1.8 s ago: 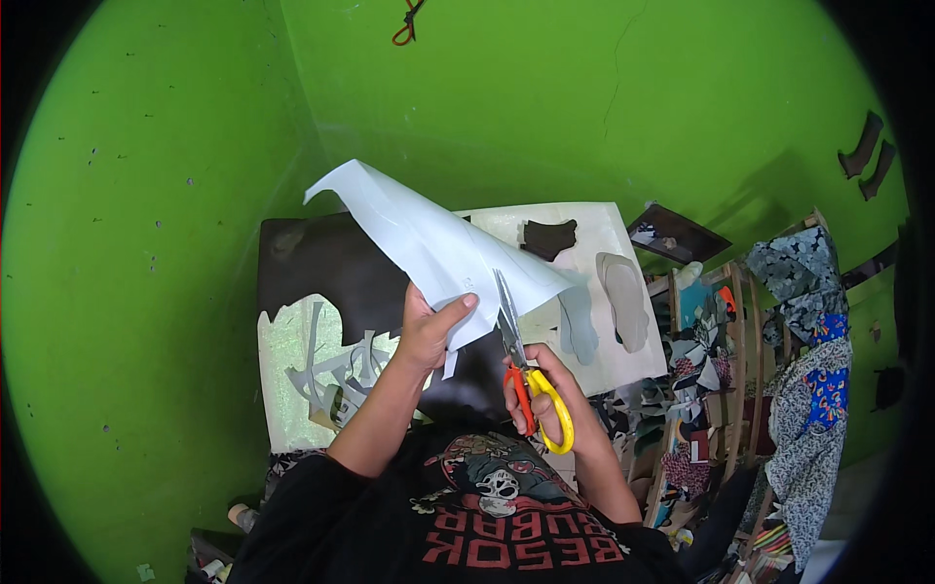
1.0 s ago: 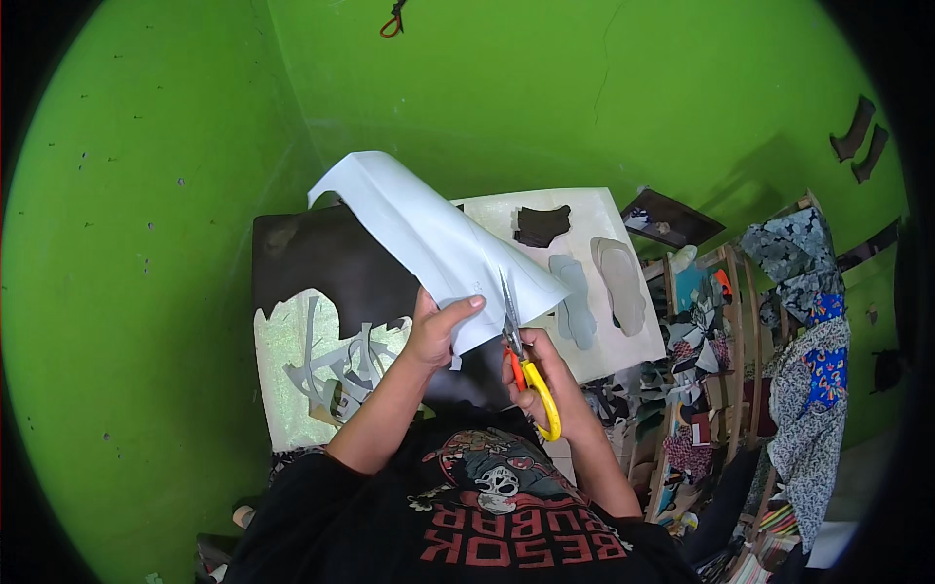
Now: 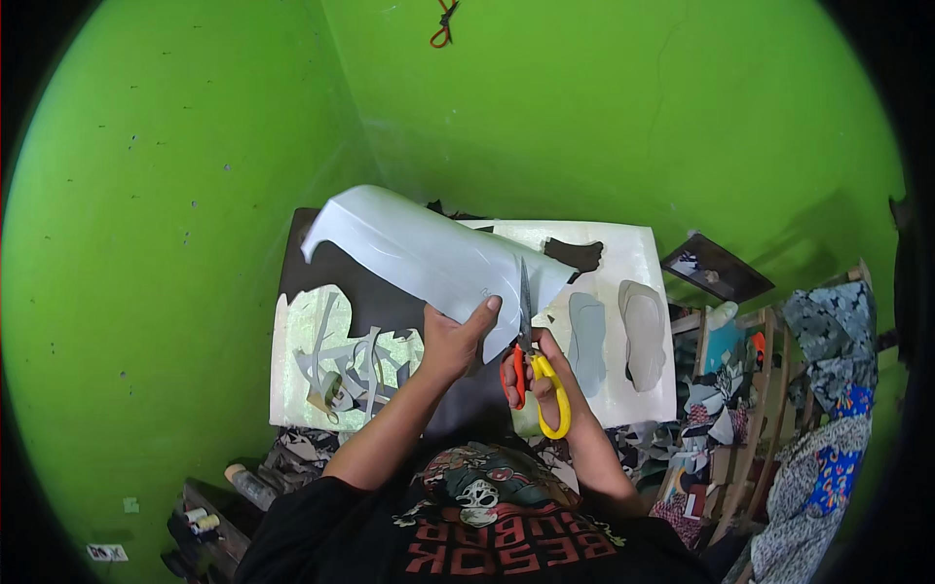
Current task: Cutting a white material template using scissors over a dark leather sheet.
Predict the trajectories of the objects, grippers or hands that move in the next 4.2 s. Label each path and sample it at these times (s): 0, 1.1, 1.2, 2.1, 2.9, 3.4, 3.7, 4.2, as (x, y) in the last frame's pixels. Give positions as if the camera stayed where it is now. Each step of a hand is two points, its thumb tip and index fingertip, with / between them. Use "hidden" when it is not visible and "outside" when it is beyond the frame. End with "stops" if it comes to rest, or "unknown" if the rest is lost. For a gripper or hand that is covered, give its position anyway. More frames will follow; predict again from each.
white material sheet: (441, 260) (464, 262) (469, 255) (469, 271) (463, 277) (452, 300) (430, 304) (412, 308)
scissors with yellow and red handles: (530, 355) (498, 380) (511, 378) (526, 373) (536, 398) (537, 400) (527, 405) (514, 403)
left hand: (495, 300)/(481, 280) (482, 305)/(479, 288) (489, 293)/(486, 284) (504, 312)/(490, 280) (505, 332)/(495, 293) (512, 356)/(493, 321) (498, 365)/(481, 330) (480, 366)/(460, 334)
right hand: (539, 383)/(514, 347) (474, 401)/(493, 368) (487, 400)/(505, 366) (527, 374)/(518, 361) (545, 446)/(523, 381) (521, 427)/(527, 385) (509, 435)/(514, 392) (504, 438)/(506, 394)

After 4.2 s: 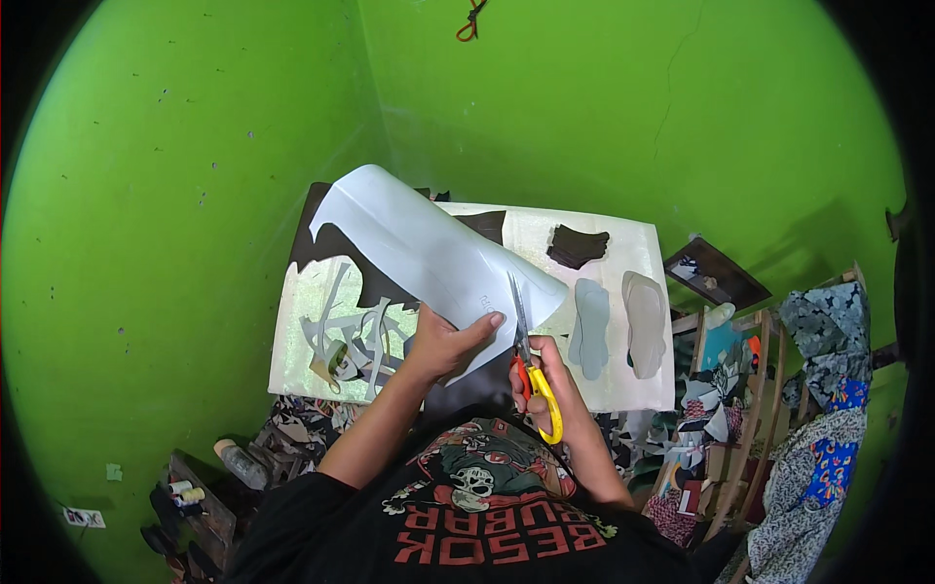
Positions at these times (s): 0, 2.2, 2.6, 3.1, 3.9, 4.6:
white material sheet: (438, 258) (486, 236) (486, 230) (486, 231) (467, 227) (473, 224)
scissors with yellow and red handles: (527, 362) (546, 338) (550, 332) (554, 328) (542, 336) (544, 336)
left hand: (500, 317)/(482, 288) (529, 298)/(514, 257) (530, 302)/(517, 258) (530, 298)/(514, 248) (496, 256)/(487, 239) (507, 258)/(496, 239)
right hand: (516, 399)/(521, 351) (547, 339)/(536, 330) (564, 310)/(545, 343) (545, 353)/(539, 317) (536, 348)/(523, 318) (552, 326)/(533, 319)

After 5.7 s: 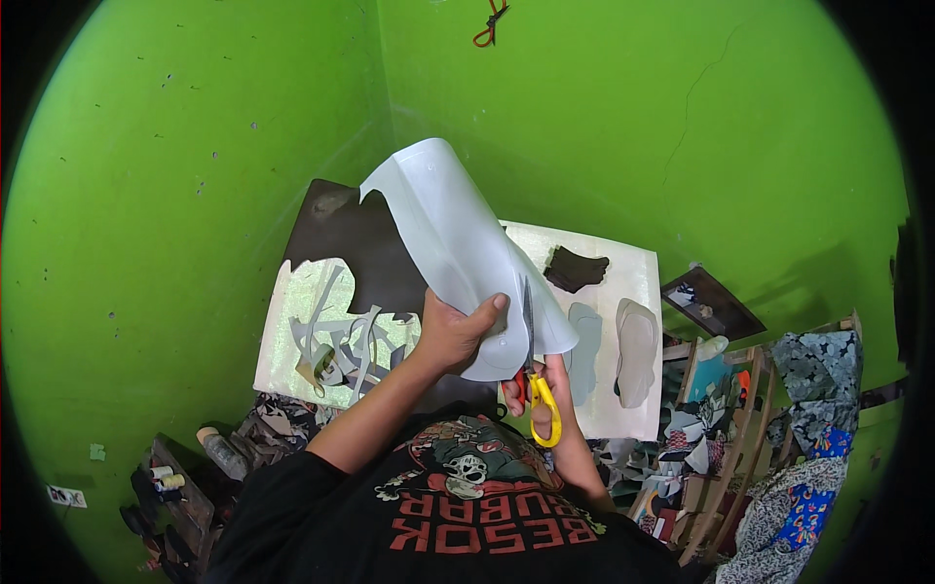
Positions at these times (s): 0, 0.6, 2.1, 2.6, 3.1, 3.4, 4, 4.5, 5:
white material sheet: (470, 254) (473, 257) (496, 259) (493, 260) (501, 265) (502, 265) (511, 271) (511, 273) (517, 278)
left hand: (500, 297)/(487, 267) (506, 299)/(496, 275) (516, 317)/(511, 282) (515, 315)/(511, 283) (521, 325)/(520, 291) (520, 326)/(520, 292) (523, 337)/(521, 297) (523, 340)/(522, 299) (522, 350)/(522, 306)
right hand: (525, 379)/(525, 328) (528, 405)/(524, 334) (538, 387)/(524, 337) (533, 384)/(524, 341) (544, 380)/(527, 344) (541, 378)/(523, 346) (532, 379)/(523, 346) (524, 380)/(519, 348) (527, 381)/(533, 349)

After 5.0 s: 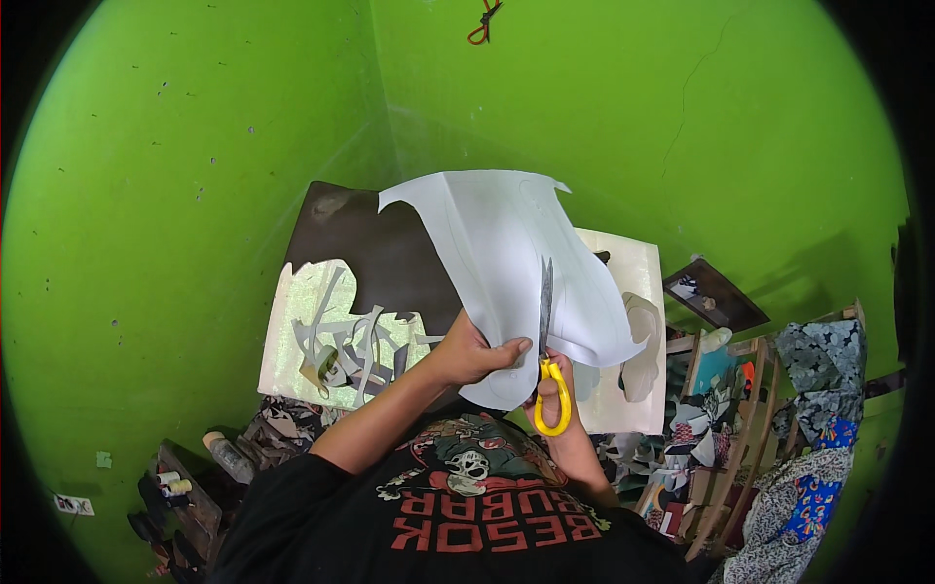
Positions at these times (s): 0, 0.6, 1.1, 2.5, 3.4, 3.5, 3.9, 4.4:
left hand: (525, 347)/(524, 303) (504, 310)/(500, 282) (508, 291)/(499, 271) (515, 296)/(508, 281) (523, 304)/(516, 285) (524, 304)/(516, 285) (523, 300)/(516, 277) (525, 309)/(517, 284)
right hand: (531, 378)/(536, 346) (510, 383)/(532, 342) (514, 382)/(534, 341) (531, 363)/(532, 338) (548, 369)/(529, 335) (548, 369)/(529, 335) (537, 362)/(531, 337) (547, 361)/(532, 336)

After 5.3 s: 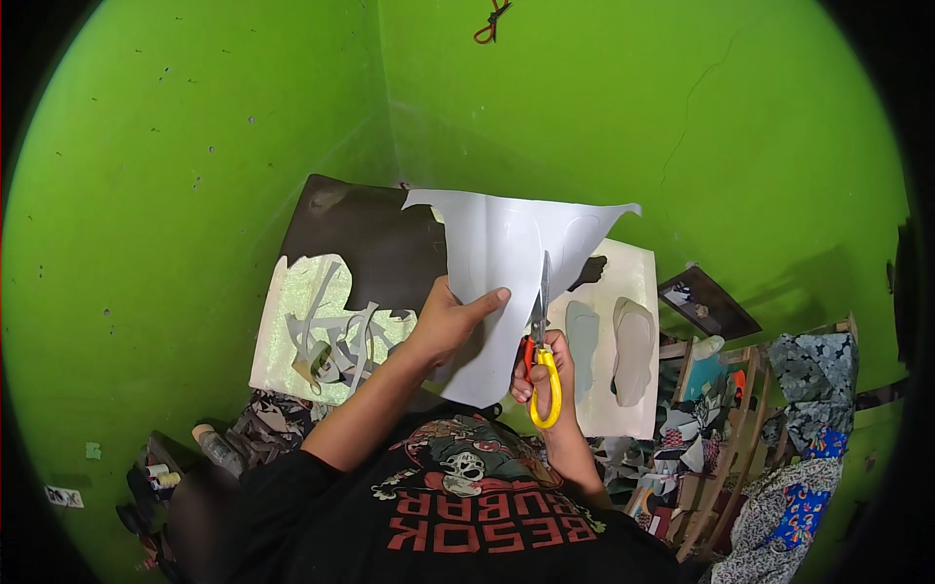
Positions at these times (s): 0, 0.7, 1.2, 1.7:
white material sheet: (511, 273) (519, 279) (513, 281) (517, 292)
left hand: (507, 295)/(502, 281) (511, 299)/(512, 293) (513, 303)/(513, 294) (517, 313)/(518, 305)

